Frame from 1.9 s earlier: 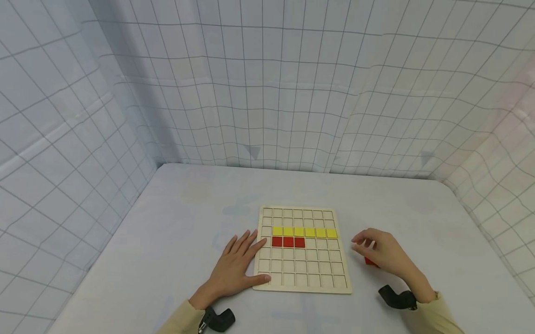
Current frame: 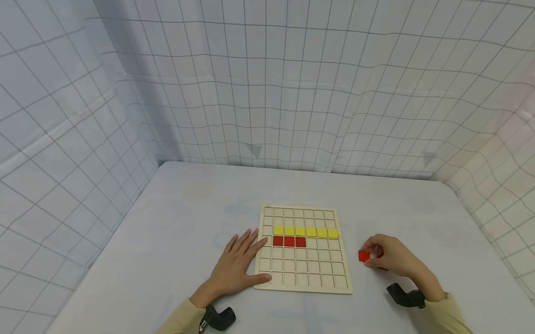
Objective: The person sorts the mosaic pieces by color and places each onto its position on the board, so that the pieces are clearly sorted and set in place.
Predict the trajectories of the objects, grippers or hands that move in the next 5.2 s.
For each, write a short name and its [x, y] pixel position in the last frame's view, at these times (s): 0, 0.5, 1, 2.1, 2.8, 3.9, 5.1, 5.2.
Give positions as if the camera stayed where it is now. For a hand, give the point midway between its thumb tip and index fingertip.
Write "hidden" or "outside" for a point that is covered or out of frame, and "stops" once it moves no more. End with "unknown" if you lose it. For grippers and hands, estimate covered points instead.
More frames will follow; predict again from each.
red square mosaic tile: [364, 256] [361, 254] [351, 246] [314, 241] stops
right hand: [355, 257] [351, 256] [343, 246] [309, 241] [304, 240] [306, 246] [372, 251] [373, 252]

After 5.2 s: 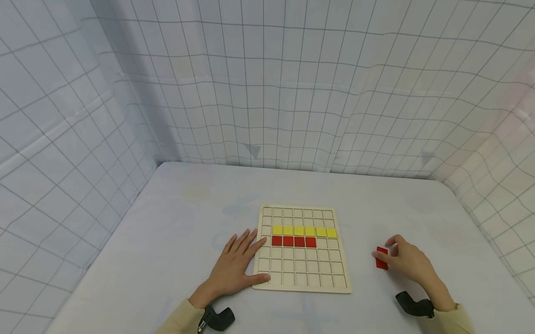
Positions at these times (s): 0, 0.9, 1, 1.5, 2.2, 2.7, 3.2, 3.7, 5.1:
red square mosaic tile: [382, 251] [374, 248] [374, 248] [368, 244] [337, 240] [325, 244] stops
right hand: [372, 252] [365, 250] [364, 250] [360, 245] [330, 239] [318, 243] [315, 241] [315, 241] [351, 254]

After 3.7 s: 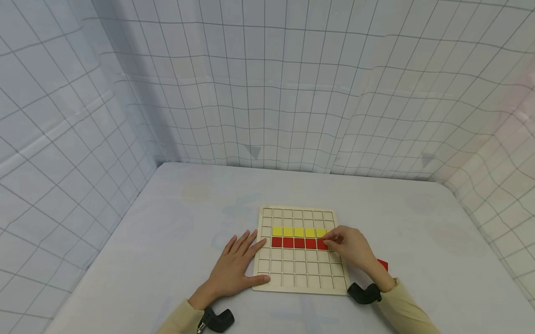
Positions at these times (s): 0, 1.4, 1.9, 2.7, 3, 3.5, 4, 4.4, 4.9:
red square mosaic tile: [384, 264] [384, 264] [384, 264] [376, 266] [370, 261] [348, 245] [336, 244] stops
right hand: [315, 242] [351, 255] [368, 268] [366, 268] [360, 260] [340, 245] [326, 243] stops

